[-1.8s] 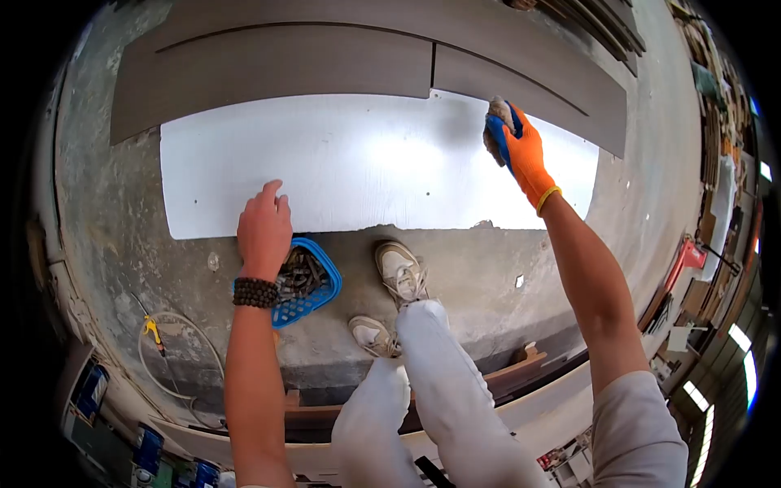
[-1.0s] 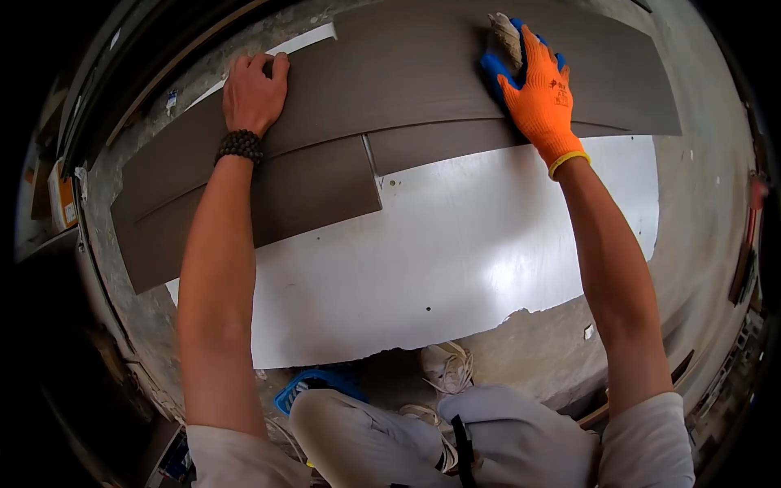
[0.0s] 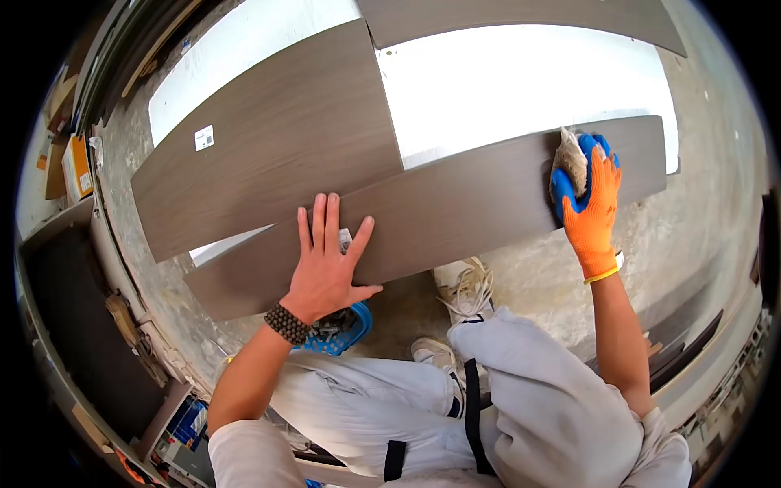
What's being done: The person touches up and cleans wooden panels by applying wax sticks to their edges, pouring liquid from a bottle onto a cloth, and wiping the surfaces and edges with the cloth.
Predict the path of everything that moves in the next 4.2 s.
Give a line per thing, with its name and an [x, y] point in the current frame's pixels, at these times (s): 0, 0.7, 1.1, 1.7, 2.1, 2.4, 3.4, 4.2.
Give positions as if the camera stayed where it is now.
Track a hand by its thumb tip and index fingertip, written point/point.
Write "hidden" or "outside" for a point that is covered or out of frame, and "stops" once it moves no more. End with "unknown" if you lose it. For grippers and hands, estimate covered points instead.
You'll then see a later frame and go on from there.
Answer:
beige wiping cloth: [569, 165] [571, 160] [556, 128] [320, 290] [262, 357] [245, 358] [232, 332] [397, 134]
long narrow brown panel: [445, 210] [438, 202] [421, 180] [391, 179] [391, 179] [391, 179] [391, 179] [388, 190]
plastic bottle with yellow cap: hidden hidden hidden [314, 384] [311, 388] [262, 408] [252, 370] [280, 366]
left hand: [378, 288]/[368, 216] [357, 271]/[384, 225] [346, 235]/[344, 202] [333, 409]/[328, 410] [329, 376]/[315, 387] [289, 398]/[256, 394] [287, 376]/[249, 348] [295, 375]/[296, 379]
right hand: [568, 189]/[591, 146] [570, 182]/[594, 144] [560, 153]/[575, 111] [310, 282]/[307, 260] [255, 359]/[254, 343] [236, 355]/[238, 348] [232, 337]/[227, 325] [414, 150]/[400, 110]

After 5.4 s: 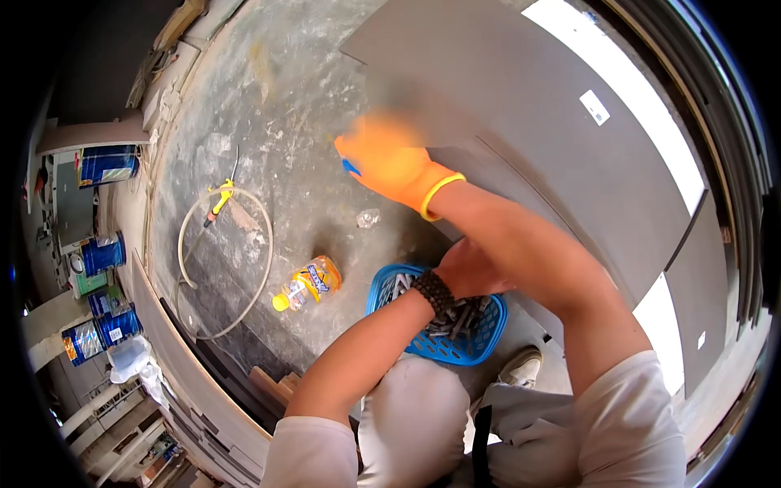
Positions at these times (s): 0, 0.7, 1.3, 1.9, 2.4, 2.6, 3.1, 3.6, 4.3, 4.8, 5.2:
beige wiping cloth: hidden [484, 265] hidden hidden hidden hidden [619, 376] [635, 385] [631, 368] [650, 394] [649, 399]
long narrow brown panel: [519, 201] [617, 330] [601, 336] [592, 332] [582, 324] [579, 321] [568, 296] stops
small wax stick: hidden hidden hidden hidden hidden hidden hidden hidden [438, 301] [674, 387] [665, 394]
left hand: [521, 272]/[525, 254] [491, 399]/[501, 376] [584, 285]/[601, 280] [583, 283]/[596, 275] [583, 285]/[596, 276] [585, 284]/[598, 276] [582, 284]/[598, 281] [426, 312]/[426, 302] [440, 312]/[441, 285] [671, 394]/[673, 388] [663, 397]/[664, 392]
right hand: [355, 166]/[353, 150] [492, 291]/[486, 275] [629, 381]/[640, 376] [663, 393]/[668, 392] [650, 412]/[652, 415] [635, 415]/[638, 418] [599, 391]/[615, 385] [634, 390]/[645, 388] [622, 375]/[642, 368] [643, 396]/[651, 398] [645, 397]/[653, 399]

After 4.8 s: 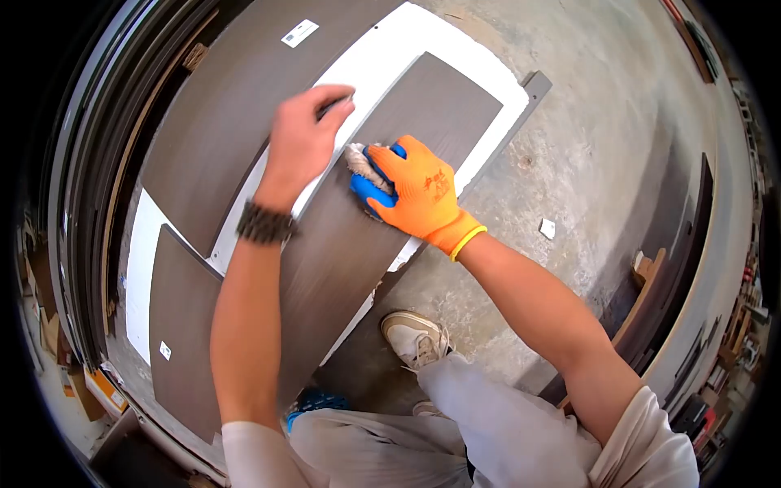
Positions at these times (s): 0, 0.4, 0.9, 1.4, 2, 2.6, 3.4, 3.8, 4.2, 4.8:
small wax stick: [336, 105] [417, 53] [421, 54] hidden hidden hidden hidden hidden [412, 55] hidden
left hand: [351, 103]/[348, 93] [421, 56]/[415, 55] [425, 56]/[418, 55] [424, 57]/[421, 54] [424, 51]/[418, 53] [423, 50]/[420, 53] [411, 61]/[404, 67] [427, 54]/[418, 60] [426, 47]/[426, 53] [426, 53]/[418, 61]

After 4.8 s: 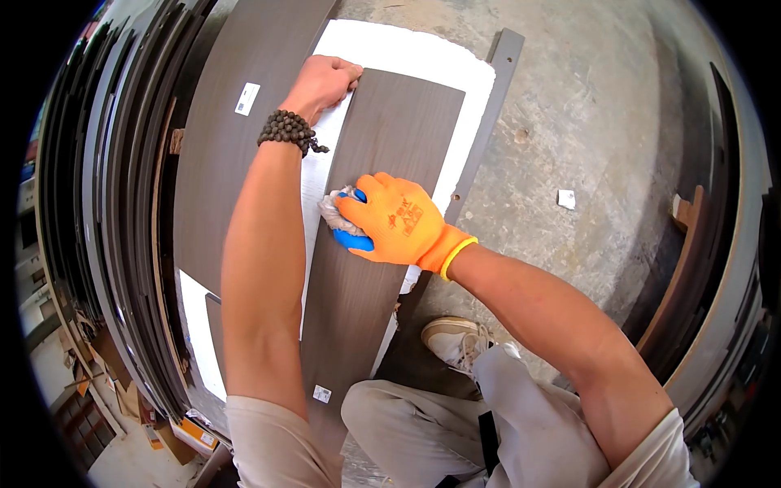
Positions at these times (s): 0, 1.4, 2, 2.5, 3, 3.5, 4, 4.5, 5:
beige wiping cloth: [338, 211] [340, 218] [355, 224] [357, 273] [588, 360] outside [644, 487] [622, 485] [637, 465]
long narrow brown panel: [350, 293] [350, 293] [324, 371] [316, 425] [293, 318] [552, 445] hidden [701, 452] [696, 424]
left hand: [363, 70]/[360, 82] [278, 298]/[279, 299] [362, 422]/[331, 421] [364, 407]/[341, 391] [299, 391]/[288, 375] outside unknown
right hand: [349, 235]/[351, 209] [354, 240]/[340, 204] [345, 222]/[342, 194] [344, 270]/[341, 242] [609, 347]/[587, 291] unknown

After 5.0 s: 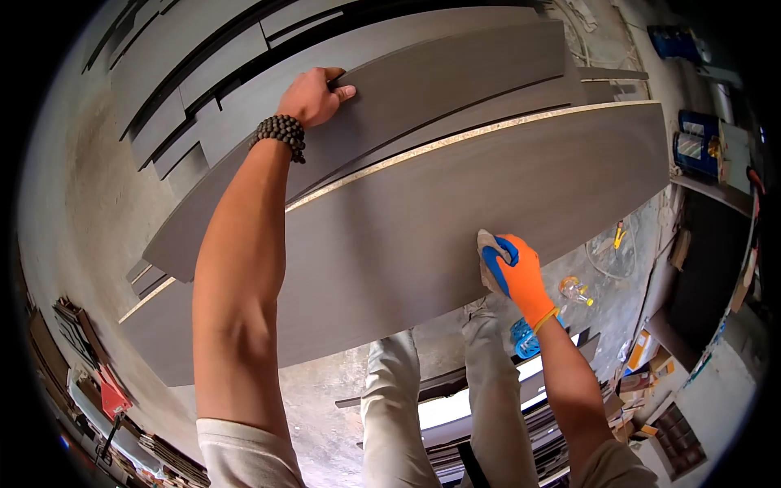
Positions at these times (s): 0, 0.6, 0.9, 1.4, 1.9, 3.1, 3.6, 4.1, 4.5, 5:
beige wiping cloth: [488, 259] [352, 49] [524, 22] [568, 71] [404, 74] [153, 207] [161, 200] [171, 192] [258, 144] [459, 49]
long narrow brown panel: [354, 128] [429, 70] [448, 73] [447, 68] [450, 73] [264, 168] [248, 153] [265, 128] [303, 97] [381, 71]
left hand: [350, 85]/[339, 74] [363, 88]/[347, 73] [362, 88]/[348, 71] [361, 91]/[349, 71] [366, 90]/[353, 70] [296, 162]/[292, 145] [277, 153]/[270, 143] [313, 132]/[310, 120] [325, 198]/[323, 184] [347, 24]/[341, 37]
right hand: [494, 256]/[497, 239] [366, 64]/[368, 48] [523, 26]/[527, 16] [569, 72]/[576, 69] [423, 96]/[412, 80] [163, 207]/[156, 197] [181, 248]/[173, 245] [179, 195]/[173, 184] [306, 143]/[291, 126] [442, 75]/[445, 57]

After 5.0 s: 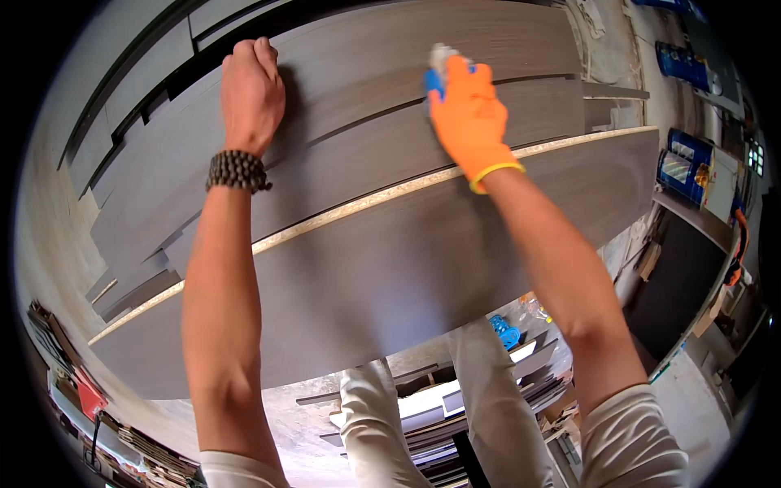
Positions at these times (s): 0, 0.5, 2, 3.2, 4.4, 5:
beige wiping cloth: [439, 65] [561, 66] [475, 444] [361, 437] [307, 430] [318, 419]
long narrow brown panel: [330, 85] [382, 55] hidden hidden hidden hidden
long wide brown panel: hidden hidden [483, 477] [402, 433] [371, 409] [362, 394]
left hand: [279, 28]/[273, 44] [329, 20]/[314, 25] [471, 444]/[479, 426] [424, 416]/[428, 418] [356, 416]/[349, 416] [419, 407]/[415, 409]
right hand: [410, 100]/[418, 75] [553, 77]/[559, 66] [488, 447]/[479, 439] [361, 439]/[357, 442] [309, 431]/[305, 431] [323, 414]/[318, 421]

